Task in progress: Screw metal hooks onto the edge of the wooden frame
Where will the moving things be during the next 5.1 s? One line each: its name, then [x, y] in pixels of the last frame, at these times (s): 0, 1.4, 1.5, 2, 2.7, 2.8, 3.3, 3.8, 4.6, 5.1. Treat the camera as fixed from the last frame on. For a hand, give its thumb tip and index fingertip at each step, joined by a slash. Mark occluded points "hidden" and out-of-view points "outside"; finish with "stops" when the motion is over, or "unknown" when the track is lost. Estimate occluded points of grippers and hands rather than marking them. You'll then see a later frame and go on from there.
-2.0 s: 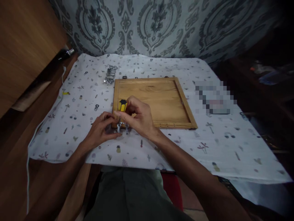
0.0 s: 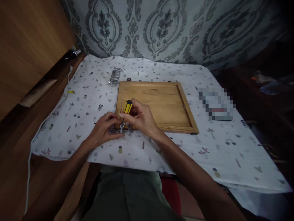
yellow and black screwdriver: [127, 110] [128, 108] [128, 109] [126, 111] [131, 106] [130, 107] [126, 111] [127, 109] [129, 111] [135, 107]
right hand: [116, 115]/[129, 114] [120, 112]/[129, 115] [120, 112]/[128, 115] [119, 115]/[129, 118] [124, 108]/[133, 112] [122, 110]/[131, 113] [119, 114]/[130, 116] [117, 113]/[125, 113] [120, 113]/[126, 116] [130, 105]/[131, 108]

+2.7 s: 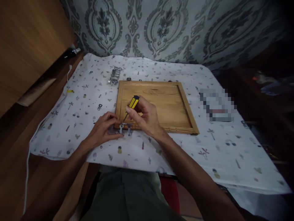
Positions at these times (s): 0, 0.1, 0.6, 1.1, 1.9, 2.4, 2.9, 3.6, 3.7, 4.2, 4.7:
yellow and black screwdriver: [131, 106] [130, 107] [126, 111] [127, 109] [129, 111] [135, 107] [130, 110] [127, 111] [127, 112] [129, 111] [131, 109]
right hand: [123, 108]/[133, 112] [122, 110]/[131, 114] [119, 114]/[130, 116] [117, 113]/[125, 113] [120, 113]/[126, 116] [130, 105]/[131, 108] [123, 110]/[125, 112] [118, 115]/[128, 117] [118, 115]/[130, 117] [121, 112]/[129, 115] [122, 111]/[129, 114]

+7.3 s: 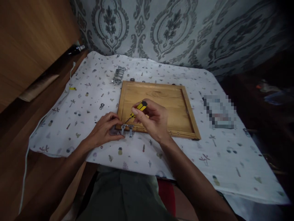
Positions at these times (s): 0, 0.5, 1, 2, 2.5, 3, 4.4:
yellow and black screwdriver: [137, 109] [134, 111] [131, 113] [129, 112] [129, 114] [133, 109] [126, 117]
right hand: [130, 109]/[136, 114] [125, 112]/[133, 117] [122, 117]/[129, 119] [123, 116]/[129, 117] [123, 116]/[132, 117] [126, 112]/[134, 116] [122, 121]/[126, 123]

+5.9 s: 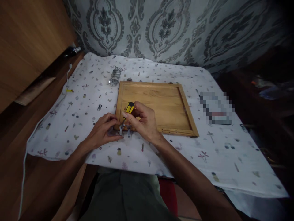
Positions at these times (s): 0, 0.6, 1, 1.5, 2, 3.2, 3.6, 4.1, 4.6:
yellow and black screwdriver: [129, 111] [126, 112] [128, 112] [131, 110] [129, 111] [136, 107] [130, 108] [128, 112] [123, 114]
right hand: [121, 112]/[131, 117] [119, 117]/[123, 115] [120, 114]/[129, 117] [123, 112]/[130, 117] [121, 114]/[129, 118] [128, 108]/[131, 112] [122, 111]/[128, 115] [119, 115]/[130, 118] [119, 119]/[124, 120]

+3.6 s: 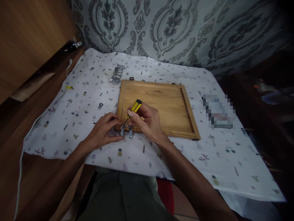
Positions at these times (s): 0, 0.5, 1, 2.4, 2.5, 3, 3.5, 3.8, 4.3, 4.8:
yellow and black screwdriver: [133, 109] [131, 113] [127, 116] [130, 112] [129, 114] [127, 118] [129, 113] [130, 110] [130, 113] [127, 114]
right hand: [125, 112]/[131, 116] [122, 116]/[132, 119] [123, 121]/[127, 121] [123, 116]/[130, 119] [122, 118]/[129, 121] [122, 122]/[127, 123] [123, 118]/[129, 121] [125, 115]/[131, 117] [123, 117]/[130, 119] [121, 122]/[128, 123]

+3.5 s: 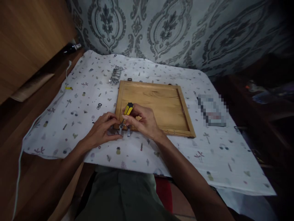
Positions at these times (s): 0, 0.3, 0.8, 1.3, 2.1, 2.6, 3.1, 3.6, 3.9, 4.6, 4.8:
yellow and black screwdriver: [127, 112] [128, 109] [128, 111] [125, 113] [126, 115] [126, 114] [132, 108] [130, 110] [129, 111] [132, 109] [132, 110]

